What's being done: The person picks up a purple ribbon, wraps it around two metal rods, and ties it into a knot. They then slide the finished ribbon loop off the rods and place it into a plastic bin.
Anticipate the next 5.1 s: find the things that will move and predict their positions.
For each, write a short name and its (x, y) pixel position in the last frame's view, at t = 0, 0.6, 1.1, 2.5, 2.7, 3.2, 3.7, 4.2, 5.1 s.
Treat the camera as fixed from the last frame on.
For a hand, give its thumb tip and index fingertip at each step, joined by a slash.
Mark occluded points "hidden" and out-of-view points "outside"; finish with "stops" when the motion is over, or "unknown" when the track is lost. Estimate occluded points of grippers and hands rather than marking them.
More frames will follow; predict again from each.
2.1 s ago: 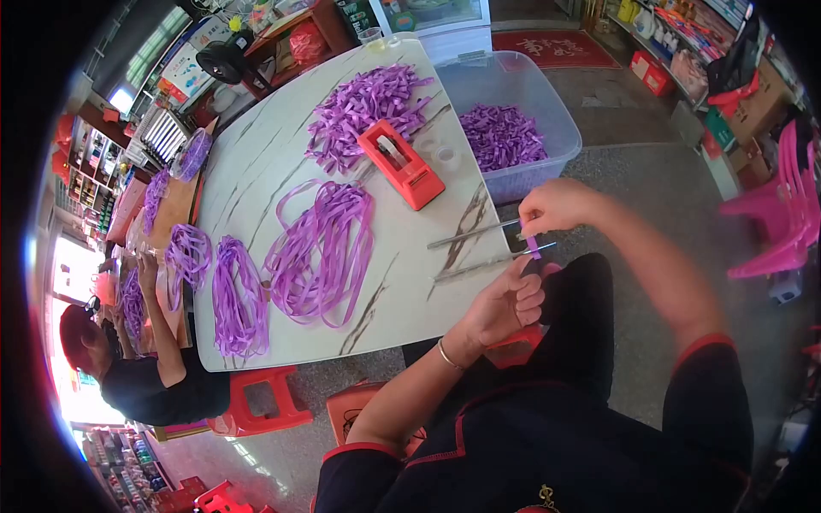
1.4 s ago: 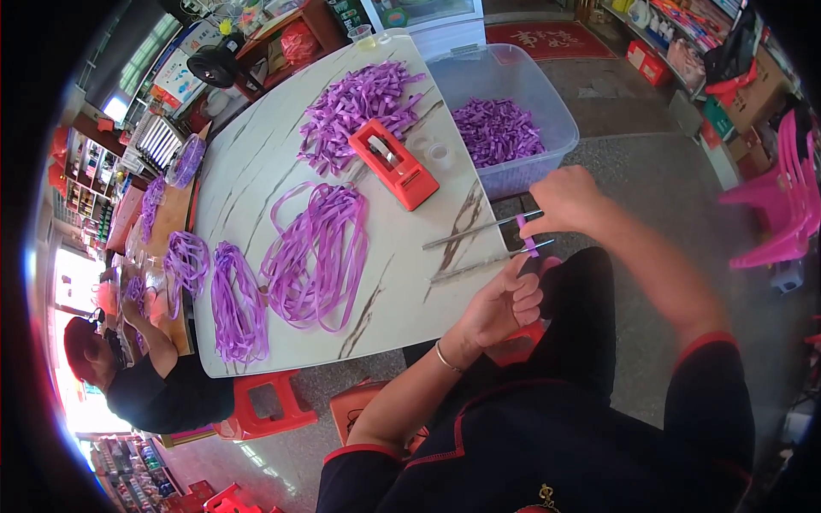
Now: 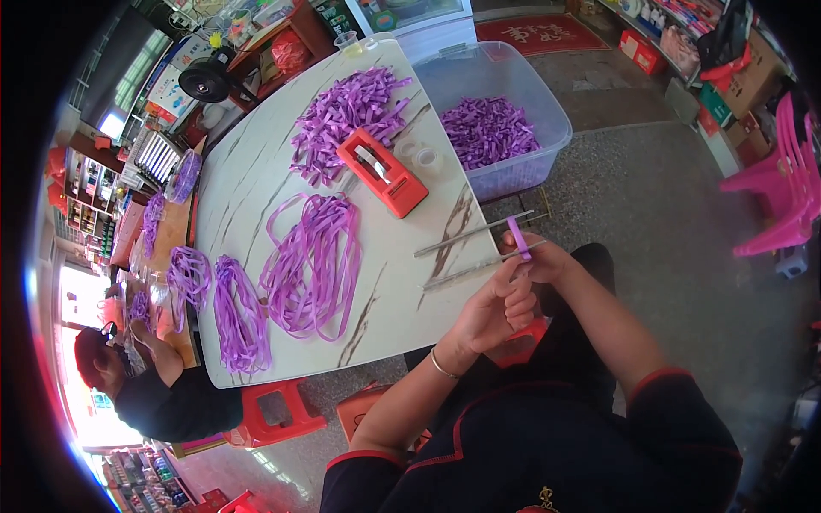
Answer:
purple ribbon: (518, 239) (518, 238) (516, 239) (518, 239) (518, 237) (525, 238) (550, 240) (539, 161) hidden
left hand: (514, 287)/(529, 254) (513, 286)/(529, 253) (512, 287)/(529, 252) (512, 287)/(528, 252) (514, 288)/(529, 250) outside/(423, 506) outside outside outside
right hand: (514, 235)/(510, 242) (538, 218)/(522, 230) (511, 236)/(508, 244) (517, 232)/(511, 239) (507, 239)/(500, 246) (519, 214)/(506, 229) (541, 208)/(542, 221) (531, 137)/(525, 153) (522, 108)/(509, 98)

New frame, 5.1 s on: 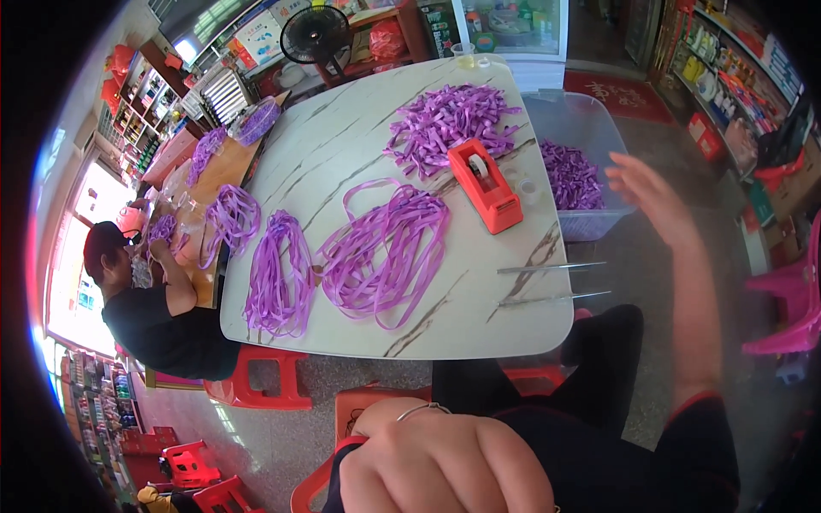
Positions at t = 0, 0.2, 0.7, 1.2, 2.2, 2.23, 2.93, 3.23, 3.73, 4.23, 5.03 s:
left hand: outside outside outside (464, 255)/(475, 265) outside unknown
right hand: (627, 172)/(614, 159) (668, 232)/(657, 221) (642, 323)/(639, 323) (635, 325)/(631, 327) stops

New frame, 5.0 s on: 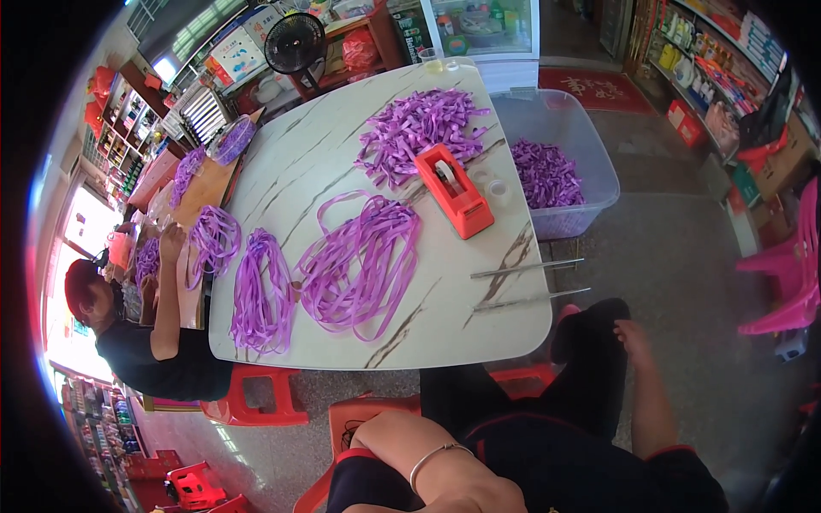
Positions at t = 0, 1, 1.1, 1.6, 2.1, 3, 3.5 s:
right hand: (621, 322)/(616, 322) (619, 319)/(613, 319) (619, 319)/(613, 318) (632, 304)/(626, 304) (646, 260)/(637, 254) (535, 339)/(536, 287) (556, 335)/(527, 312)

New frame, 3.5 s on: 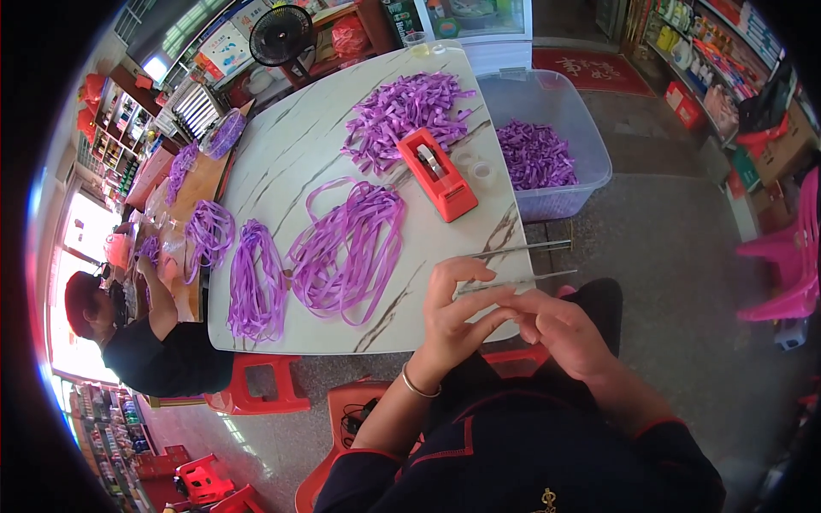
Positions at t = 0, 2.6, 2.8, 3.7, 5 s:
left hand: (508, 308)/(508, 286) (597, 363)/(624, 333) (594, 367)/(619, 338) (578, 318)/(599, 323) (588, 327)/(592, 325)
right hand: (535, 321)/(506, 297) (655, 65)/(646, 55) (673, 71)/(665, 63) (684, 85)/(676, 76) (620, 85)/(600, 75)

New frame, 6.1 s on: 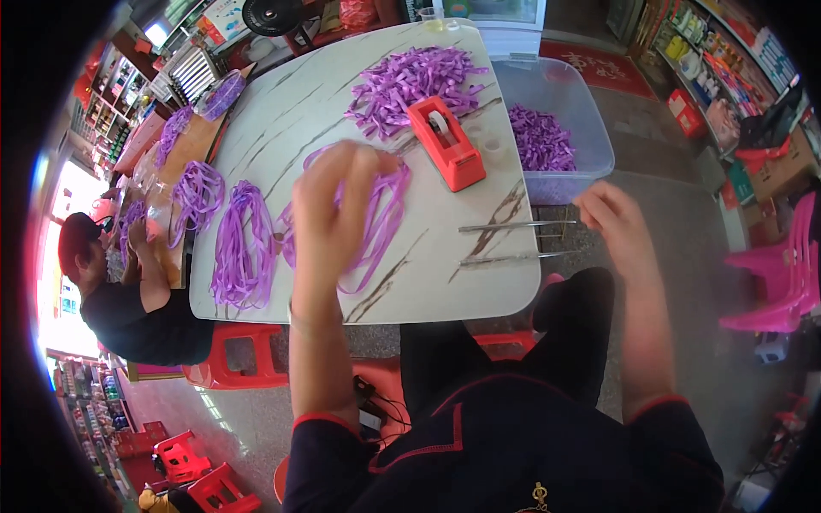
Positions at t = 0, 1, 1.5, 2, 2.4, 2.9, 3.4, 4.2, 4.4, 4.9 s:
purple ribbon: hidden hidden (299, 131) (315, 81) (584, 265) (574, 265) (563, 265) (554, 274) (551, 268) (567, 265)
left hand: (363, 170)/(369, 177) (357, 171)/(355, 164) (261, 86)/(258, 81) (299, 45)/(297, 29) (587, 275)/(592, 244) (563, 267)/(563, 256) (554, 266)/(553, 265) (550, 271)/(546, 274) (545, 265)/(544, 264) (538, 275)/(554, 271)
right hand: (584, 197)/(575, 207) (588, 235)/(579, 245) (577, 241)/(569, 252) (565, 248)/(564, 233) (572, 285)/(591, 219) (579, 277)/(587, 260) (571, 270)/(576, 257) (561, 281)/(562, 269) (558, 274)/(558, 260) (586, 270)/(582, 257)

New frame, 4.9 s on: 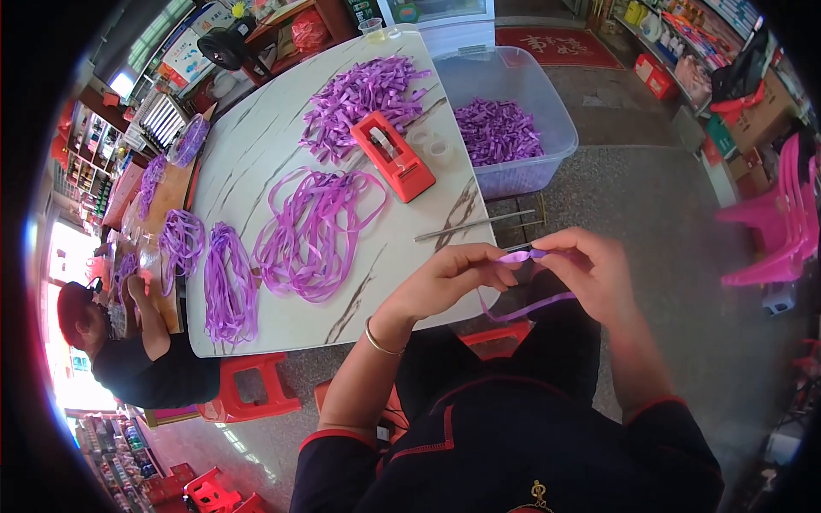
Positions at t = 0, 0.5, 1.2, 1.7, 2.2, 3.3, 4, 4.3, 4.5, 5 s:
purple ribbon: (526, 258) (551, 260) (545, 240) (539, 241) (534, 276) (561, 287) (563, 300) (552, 292) (552, 291) (543, 307)
left hand: (496, 271)/(514, 265) (540, 264)/(548, 268) (498, 195)/(512, 216) (457, 218)/(468, 232) (475, 159)/(483, 168) (522, 275)/(518, 295) (528, 282)/(523, 300) (543, 294)/(539, 288) (538, 297)/(534, 301) (537, 303)/(533, 307)
right hand: (547, 260)/(540, 247) (575, 245)/(568, 236) (550, 318)/(545, 317) (597, 309)/(593, 294) (545, 388)/(548, 378) (538, 315)/(597, 226) (549, 304)/(557, 292) (563, 273)/(567, 296) (583, 281)/(583, 301) (558, 297)/(556, 315)

